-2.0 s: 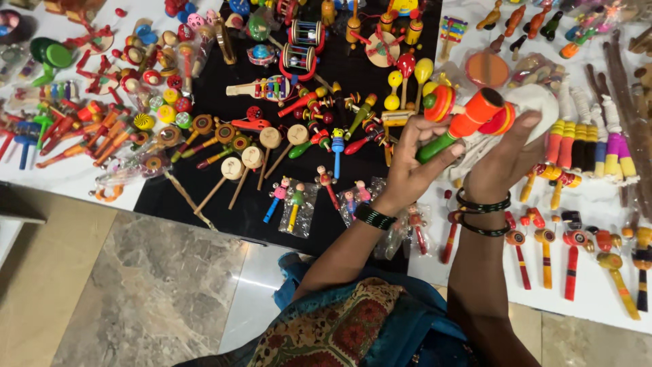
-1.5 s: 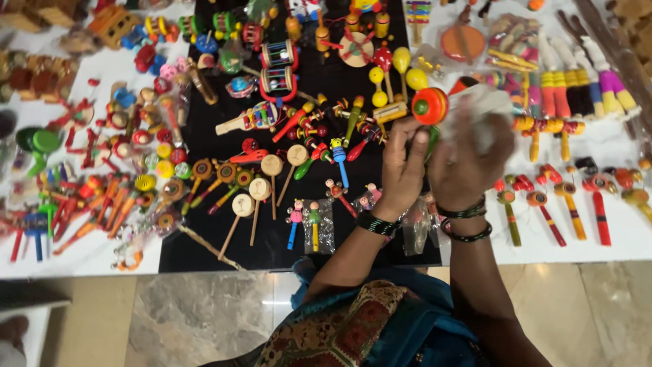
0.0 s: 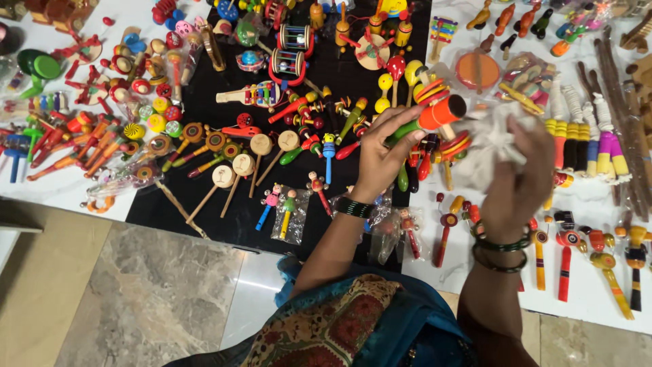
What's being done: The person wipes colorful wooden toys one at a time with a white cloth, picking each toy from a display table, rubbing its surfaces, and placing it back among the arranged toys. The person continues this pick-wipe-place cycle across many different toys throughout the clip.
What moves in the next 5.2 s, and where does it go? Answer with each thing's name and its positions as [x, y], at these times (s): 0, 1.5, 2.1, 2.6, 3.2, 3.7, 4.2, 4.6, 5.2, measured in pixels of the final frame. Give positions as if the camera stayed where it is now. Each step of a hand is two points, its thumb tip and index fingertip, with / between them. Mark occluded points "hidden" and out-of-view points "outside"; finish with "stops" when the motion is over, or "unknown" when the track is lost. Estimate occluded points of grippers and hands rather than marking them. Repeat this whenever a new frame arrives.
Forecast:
white cloth: [491, 145] [390, 157] [405, 160] [462, 147] [463, 157] [449, 150] [450, 150] [451, 149] [456, 130]
orange rattle with green handle: [436, 116] [372, 107] [396, 109] [361, 118] [381, 143] [374, 150] [371, 160] stops
dark rattle with red handle: [357, 144] [357, 144] [357, 144] [357, 144] [357, 144] [357, 144] [357, 144] [364, 133] [395, 95]
left hand: [422, 134]/[420, 109] [384, 138]/[386, 114] [400, 134]/[390, 108] [375, 130]/[367, 116] [390, 147]/[380, 138] [388, 146]/[378, 146] [381, 167]/[375, 163] [361, 135]/[359, 127] [388, 101]/[380, 92]
right hand: [496, 151]/[503, 122] [388, 172]/[384, 145] [397, 166]/[404, 139] [468, 140]/[476, 129] [467, 152]/[473, 143] [452, 144]/[459, 137] [455, 142]/[464, 136] [457, 143]/[464, 135] [477, 124]/[476, 120]

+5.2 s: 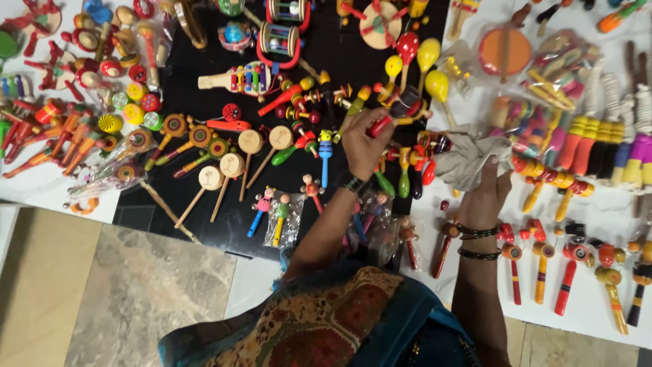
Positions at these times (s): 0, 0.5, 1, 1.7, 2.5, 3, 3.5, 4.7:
white cloth: [471, 161] [488, 162] [472, 163] [464, 213] [535, 209] [446, 236] [514, 249] [533, 181]
dark rattle with red handle: [402, 106] [454, 166] [439, 167] [422, 103] [474, 147] [454, 134] [469, 155] [466, 171]
left hand: [393, 123]/[384, 112] [459, 185]/[450, 173] [426, 174]/[434, 170] [412, 162]/[420, 154] [450, 191]/[466, 198] [431, 190]/[457, 183] [444, 200]/[449, 217] [451, 223]/[452, 205]
right hand: [497, 159]/[496, 151] [479, 163]/[489, 142] [451, 184]/[472, 155] [465, 222]/[470, 192] [523, 222]/[508, 204] [437, 252]/[450, 223] [503, 265]/[515, 231] [543, 179]/[528, 192]

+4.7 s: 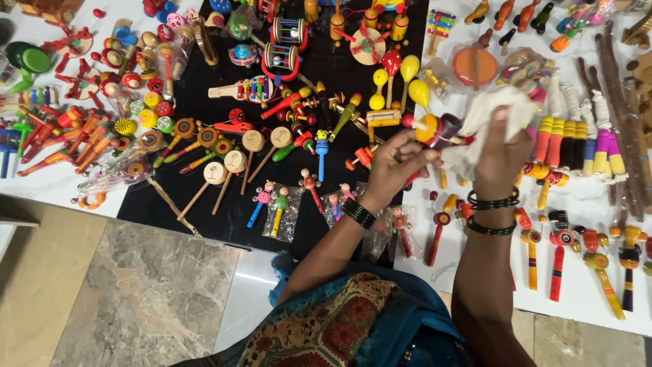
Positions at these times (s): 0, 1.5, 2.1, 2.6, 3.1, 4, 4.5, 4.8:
white cloth: [494, 120] [426, 155] [406, 158] [442, 163] [445, 162] [464, 151] stops
dark rattle with red handle: [443, 133] [363, 109] [385, 113] [342, 138] [351, 145] [354, 150] stops
yellow wooden ratchet toy: [383, 118] [383, 118] [383, 118] [383, 118] [383, 118] [386, 109] [404, 87] [424, 52]
left hand: [428, 151]/[429, 140] [369, 124]/[361, 106] [391, 141]/[371, 109] [355, 148]/[331, 128] [362, 147]/[341, 131] [383, 122]/[368, 121] [391, 102]/[381, 100] [401, 72]/[393, 64]
right hand: [501, 113]/[493, 134] [424, 158]/[423, 144] [399, 151]/[399, 143] [441, 151]/[438, 156] [450, 144]/[451, 144] [468, 139]/[461, 145] [468, 136]/[464, 139] [467, 136]/[464, 137]

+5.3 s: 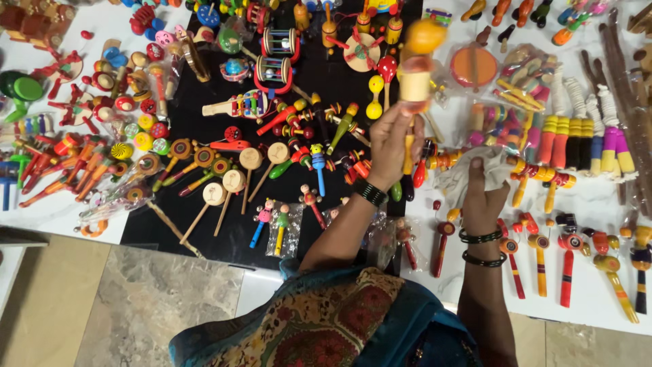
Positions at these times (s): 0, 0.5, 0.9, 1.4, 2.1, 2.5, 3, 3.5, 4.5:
white cloth: [471, 175] [508, 172] [495, 151] [428, 187] [464, 192] [477, 186] [484, 180] [452, 195] [440, 226]
yellow wooden ratchet toy: [416, 82] [423, 113] [423, 119] [391, 103] [436, 107] [453, 105] [472, 108] [430, 123] [447, 129]
left hand: [407, 109]/[424, 105] [430, 163]/[456, 165] [429, 172]/[452, 173] [406, 147]/[427, 132] [412, 162]/[421, 145] [403, 159]/[413, 149] [412, 182]/[420, 176] [431, 165]/[425, 126] [450, 193]/[423, 132]
right hand: [476, 163]/[474, 161] [504, 182]/[541, 135] [485, 136]/[494, 115] [406, 188]/[425, 161] [449, 177]/[440, 170] [462, 172]/[463, 161] [460, 171]/[472, 157] [428, 194]/[440, 181] [421, 197]/[440, 172]

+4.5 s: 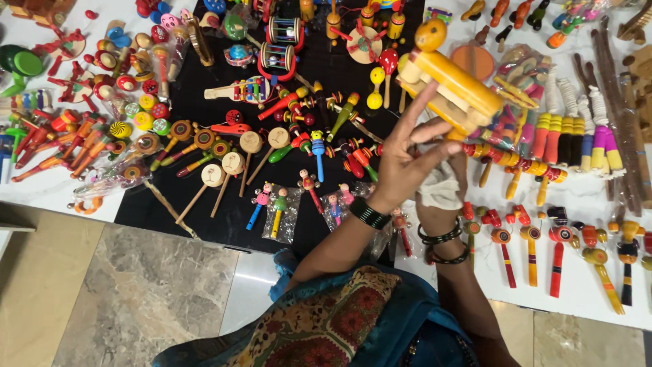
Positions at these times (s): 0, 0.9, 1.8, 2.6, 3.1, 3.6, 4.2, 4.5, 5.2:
white cloth: [440, 188] [476, 191] [484, 197] [526, 162] [524, 169] [531, 172] [573, 173] [544, 170] [457, 208]
yellow wooden ratchet toy: [450, 92] [449, 103] [439, 116] [452, 117] [483, 146] [477, 124] [502, 130] [499, 110] [487, 105]
left hand: [451, 151]/[427, 93] [455, 154]/[443, 110] [454, 151]/[453, 126] [458, 162]/[463, 139] [454, 160]/[464, 126] [435, 137]/[411, 85] [449, 149]/[452, 110] [417, 122]/[442, 101] [451, 154]/[447, 123]
right hand: [423, 159]/[442, 135] [440, 169]/[446, 150] [473, 168]/[461, 161] [503, 119]/[522, 104] [527, 144]/[510, 97] [513, 148]/[543, 129] [554, 154]/[562, 134] [568, 172]/[566, 147] [427, 176]/[446, 168]

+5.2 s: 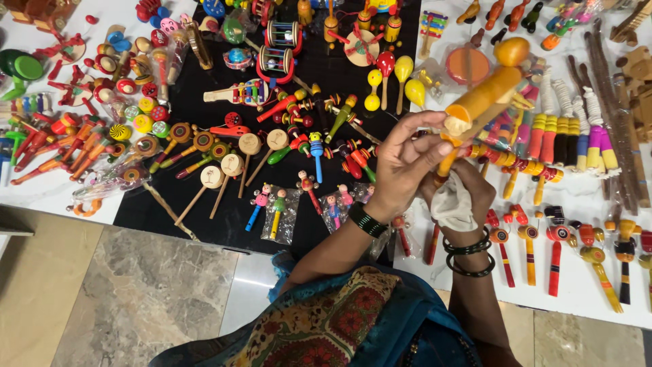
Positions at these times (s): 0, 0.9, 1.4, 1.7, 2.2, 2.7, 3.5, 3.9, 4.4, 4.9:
white cloth: [453, 204] [464, 202] [459, 177] [418, 182] [400, 181] [420, 163] [426, 160] [399, 153] [389, 147] [422, 106]
dark rattle with red handle: [346, 152] [346, 152] [346, 152] [344, 148] [340, 143] [345, 130] [358, 125] [367, 130] stops
yellow wooden ratchet toy: [481, 102] [447, 96] [413, 102] [371, 105] [365, 124] [400, 103] [414, 100] [383, 104] [375, 103] [373, 93]
left hand: [446, 149]/[441, 119] [437, 146]/[431, 119] [398, 118]/[398, 95] [364, 111]/[357, 95] [357, 138]/[334, 126] [371, 150]/[348, 126] [372, 151]/[366, 126] [376, 155]/[375, 134] [339, 97]/[339, 92] [352, 98]/[333, 69]
right hand: [423, 173]/[441, 164] [433, 170]/[443, 160] [432, 163]/[424, 157] [394, 170]/[404, 176] [376, 157]/[385, 171] [401, 144]/[402, 157] [412, 140]/[416, 137] [383, 130]/[389, 143] [371, 125]/[378, 139] [406, 95]/[413, 93]

